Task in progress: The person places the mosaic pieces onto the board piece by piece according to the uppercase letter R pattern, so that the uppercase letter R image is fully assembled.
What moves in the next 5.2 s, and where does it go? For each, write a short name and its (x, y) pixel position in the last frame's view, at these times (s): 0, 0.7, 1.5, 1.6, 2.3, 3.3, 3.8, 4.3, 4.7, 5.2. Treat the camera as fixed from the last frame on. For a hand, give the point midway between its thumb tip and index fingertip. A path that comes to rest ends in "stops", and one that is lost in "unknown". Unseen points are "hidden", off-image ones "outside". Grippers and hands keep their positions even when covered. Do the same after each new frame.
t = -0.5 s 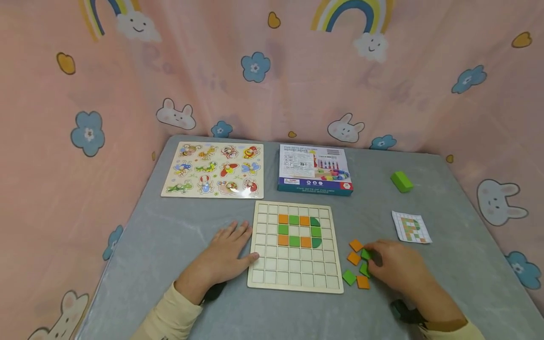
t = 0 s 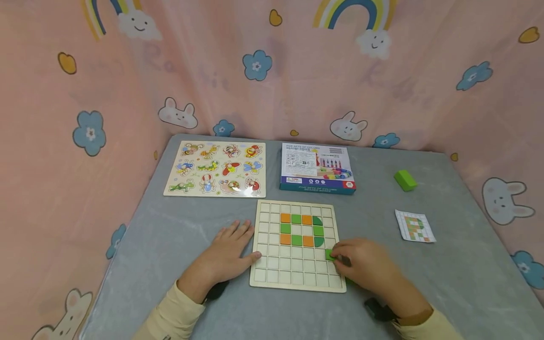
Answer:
green square tile: (330, 254) (291, 252) (285, 251) stops
orange square tile: (359, 245) (359, 245) (359, 245) (359, 245) (355, 246) (335, 244) (301, 253) stops
right hand: (340, 259) (302, 258) (344, 241) (358, 239) (362, 245) (339, 245) (306, 254) (302, 254) (342, 243) (369, 273)

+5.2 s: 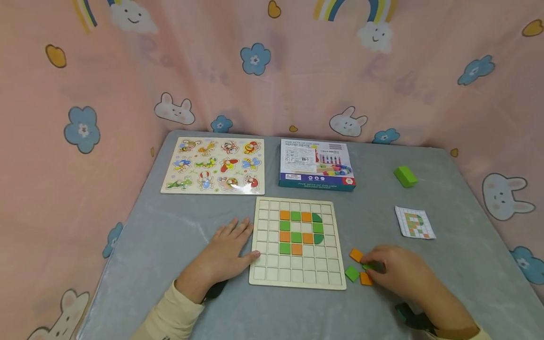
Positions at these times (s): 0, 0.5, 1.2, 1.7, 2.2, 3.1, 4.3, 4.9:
green square tile: (370, 266) (370, 264) (333, 260) (291, 262) (284, 262) (285, 274) stops
orange square tile: (356, 255) (356, 255) (356, 255) (356, 255) (356, 255) hidden (305, 260) (284, 261)
right hand: (369, 270) (374, 266) (338, 262) (299, 267) (292, 266) (335, 253) (312, 260) (292, 264)

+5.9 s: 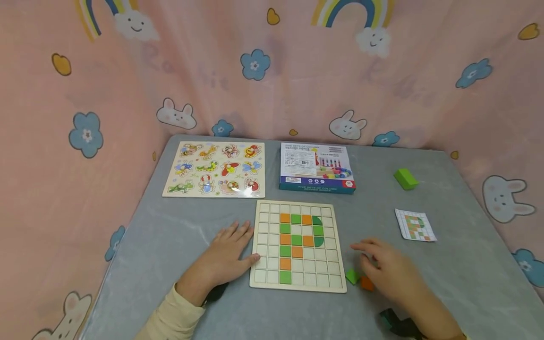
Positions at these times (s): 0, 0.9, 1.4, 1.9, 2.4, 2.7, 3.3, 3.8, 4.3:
green square tile: (352, 277) (352, 277) (351, 271) (323, 268) (312, 268) stops
right hand: (360, 252) (354, 280) (356, 272) (329, 269) (318, 269) (316, 271) (322, 269) (363, 270) (368, 282)

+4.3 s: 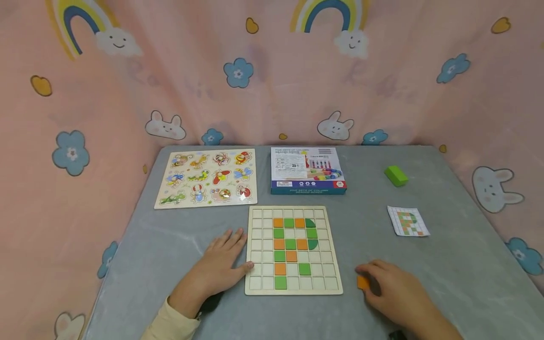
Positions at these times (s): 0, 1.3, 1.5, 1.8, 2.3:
orange square tile: (363, 282) (361, 280) (358, 279) (340, 278) (319, 281)
right hand: (364, 282) (363, 281) (360, 280) (345, 279) (326, 286)

